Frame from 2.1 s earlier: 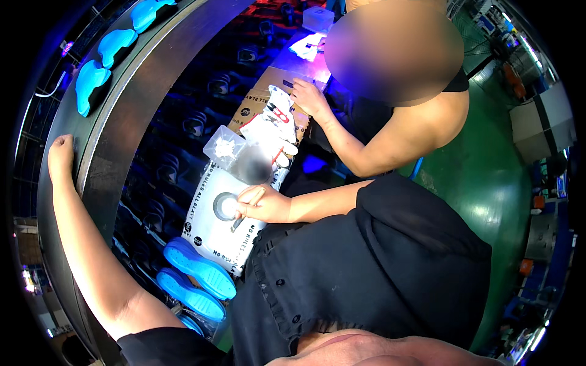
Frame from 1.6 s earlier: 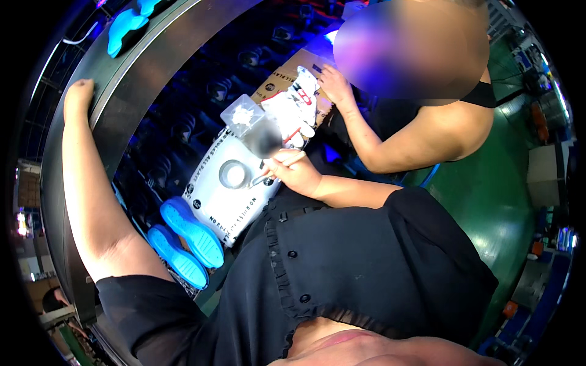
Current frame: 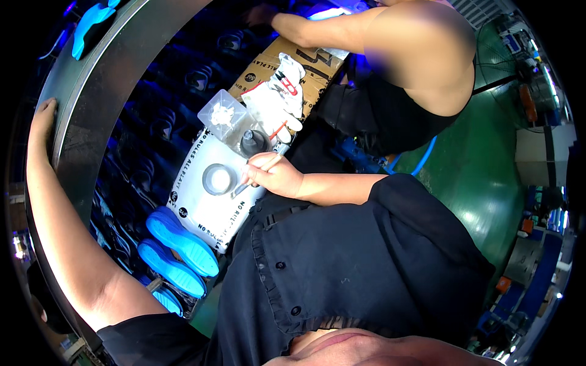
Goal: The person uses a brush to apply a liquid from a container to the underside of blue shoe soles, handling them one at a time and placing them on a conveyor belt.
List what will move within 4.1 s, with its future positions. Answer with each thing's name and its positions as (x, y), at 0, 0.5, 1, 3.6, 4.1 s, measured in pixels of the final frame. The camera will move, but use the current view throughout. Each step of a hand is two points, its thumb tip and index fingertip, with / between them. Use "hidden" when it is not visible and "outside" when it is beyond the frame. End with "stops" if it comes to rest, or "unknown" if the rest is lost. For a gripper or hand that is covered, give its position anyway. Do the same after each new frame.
wooden-handled brush: (256, 175) (254, 176) (250, 178) (349, 158) (285, 171)
left hand: (52, 100)/(53, 99) (53, 99)/(54, 97) (50, 101)/(50, 98) (77, 182)/(75, 174) (211, 274)/(198, 275)
right hand: (244, 169)/(247, 181) (243, 172)/(245, 183) (241, 171)/(244, 184) (357, 140)/(342, 151) (271, 164)/(265, 175)

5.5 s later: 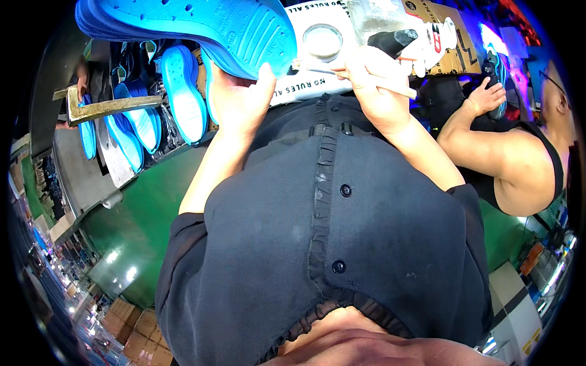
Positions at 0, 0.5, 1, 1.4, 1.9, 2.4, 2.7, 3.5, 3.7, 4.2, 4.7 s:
wooden-handled brush: (359, 79) (370, 83) (359, 88) (354, 93) (368, 88) (372, 83) (378, 84) (398, 85) (401, 86) (418, 83) (381, 62)
blue shoe sole: (197, 23) (211, 15) (210, 17) (194, 26) (190, 30) (196, 26) (196, 29) hidden hidden hidden hidden
left hand: (269, 66)/(244, 46) (279, 71)/(251, 47) (283, 77)/(255, 51) (282, 75)/(249, 48) stops
right hand: (346, 63)/(337, 64) (354, 69)/(348, 72) (351, 78)/(344, 78) (350, 80)/(342, 82) (353, 73)/(344, 74) (360, 66)/(349, 67) (365, 64)/(353, 67) (398, 71)/(388, 78) (405, 71)/(393, 78) (408, 65)/(394, 73) (378, 49)/(365, 54)

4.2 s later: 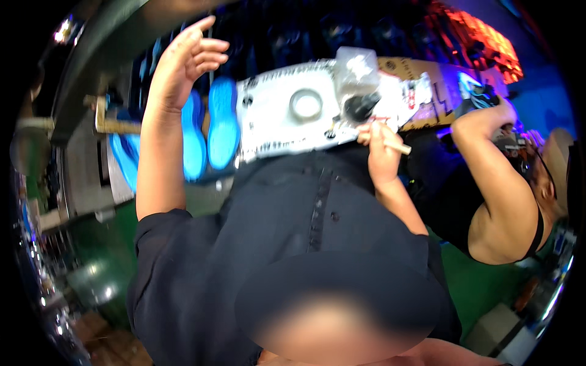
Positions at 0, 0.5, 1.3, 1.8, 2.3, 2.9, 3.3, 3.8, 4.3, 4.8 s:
wooden-handled brush: (381, 139) (350, 122) (331, 102) (331, 102) (332, 126) (319, 133) (318, 131) (314, 137) (310, 134) (338, 130)
blue shoe sole: (192, 137) (190, 130) (192, 133) (199, 132) (207, 90) (227, 93) (233, 96) (230, 95) (230, 95) (214, 91)
left hand: (197, 39)/(211, 29) (195, 143)/(182, 134) (180, 153)/(176, 146) (193, 152)/(198, 146) (245, 125)/(233, 113) (256, 130)/(243, 109) (259, 130)/(243, 109) (259, 128)/(244, 108) (260, 129)/(245, 108) (256, 122)/(244, 105)
right hand: (372, 124)/(361, 131) (347, 111)/(337, 116) (312, 102)/(315, 100) (316, 100)/(315, 100) (319, 117)/(313, 115) (308, 123)/(304, 123) (309, 121)/(305, 123) (304, 128)/(300, 130) (302, 125)/(298, 128) (334, 115)/(325, 119)

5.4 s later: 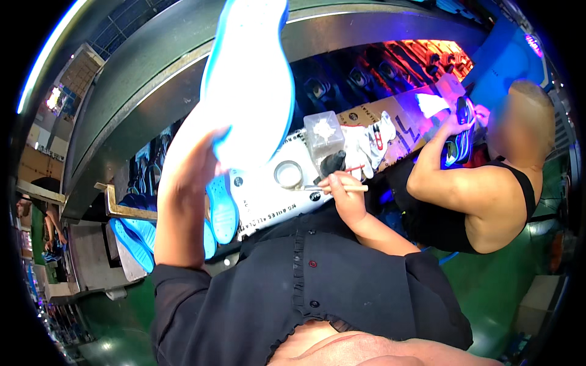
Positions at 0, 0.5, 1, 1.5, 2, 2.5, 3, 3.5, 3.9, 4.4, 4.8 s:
wooden-handled brush: (334, 188) (341, 188) (337, 188) (332, 184) (334, 186) (313, 181) (296, 200) (298, 199) (301, 203) (305, 199) (308, 194)
blue shoe sole: (247, 78) outside stops
blue shoe sole: (222, 207) (222, 207) (222, 207) (222, 207) (217, 209) (194, 198) (207, 190) (208, 186) (204, 184) (195, 182) (193, 177)
left hand: (226, 118)/(232, 95) outside outside (218, 215)/(208, 201) (212, 217)/(204, 212) (229, 203)/(220, 190) (248, 198)/(232, 185) (248, 199)/(234, 185) (248, 199)/(235, 187) (248, 198)/(238, 187) (249, 197)/(240, 186)
right hand: (332, 176)/(324, 185) (340, 176)/(332, 185) (336, 177)/(329, 186) (332, 172)/(323, 182) (328, 175)/(319, 184) (310, 172)/(302, 178) (288, 195)/(286, 196) (291, 195)/(289, 196) (290, 198)/(290, 198) (291, 193)/(291, 197) (294, 187)/(292, 194)

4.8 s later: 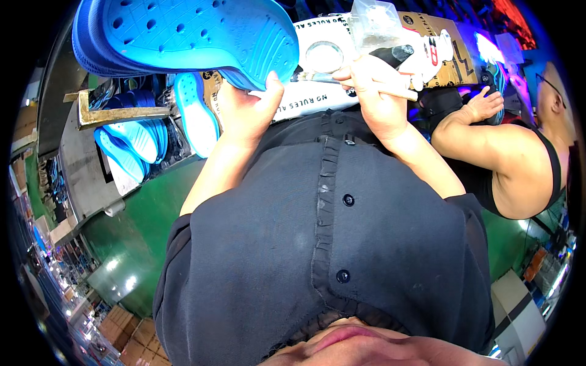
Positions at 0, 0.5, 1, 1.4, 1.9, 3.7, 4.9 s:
wooden-handled brush: (364, 84) (374, 81) (394, 90) (405, 95) (386, 72) (352, 91) (357, 97)
blue shoe sole: (192, 38) (186, 28) hidden hidden hidden hidden hidden
blue shoe sole: (197, 114) (197, 114) (197, 114) (196, 113) (196, 111) (227, 40) (236, 49)
left hand: (275, 75)/(263, 60) (268, 67)/(252, 51) unknown
right hand: (347, 71)/(340, 80) (368, 64)/(357, 71) (393, 75)/(381, 83) (406, 80)/(393, 87) (383, 60)/(375, 66) (345, 78)/(336, 81) (342, 84)/(337, 88)

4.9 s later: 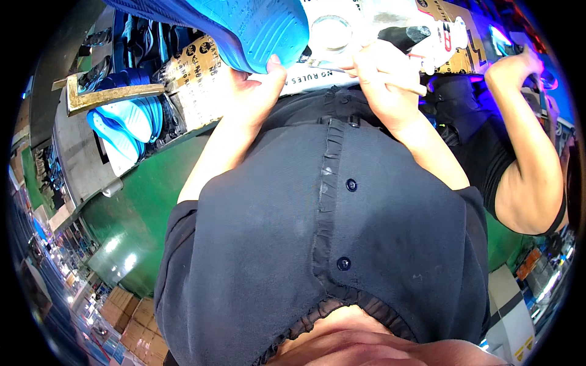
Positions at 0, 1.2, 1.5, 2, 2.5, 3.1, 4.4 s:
wooden-handled brush: (368, 75) (406, 72) (408, 72) (400, 62) (383, 61) (378, 59) (383, 60)
right hand: (352, 60)/(346, 64) (408, 55)/(392, 62) (415, 55)/(396, 63) (409, 46)/(390, 53) (383, 43)/(367, 51) (377, 42)/(363, 51) (376, 46)/(363, 51)

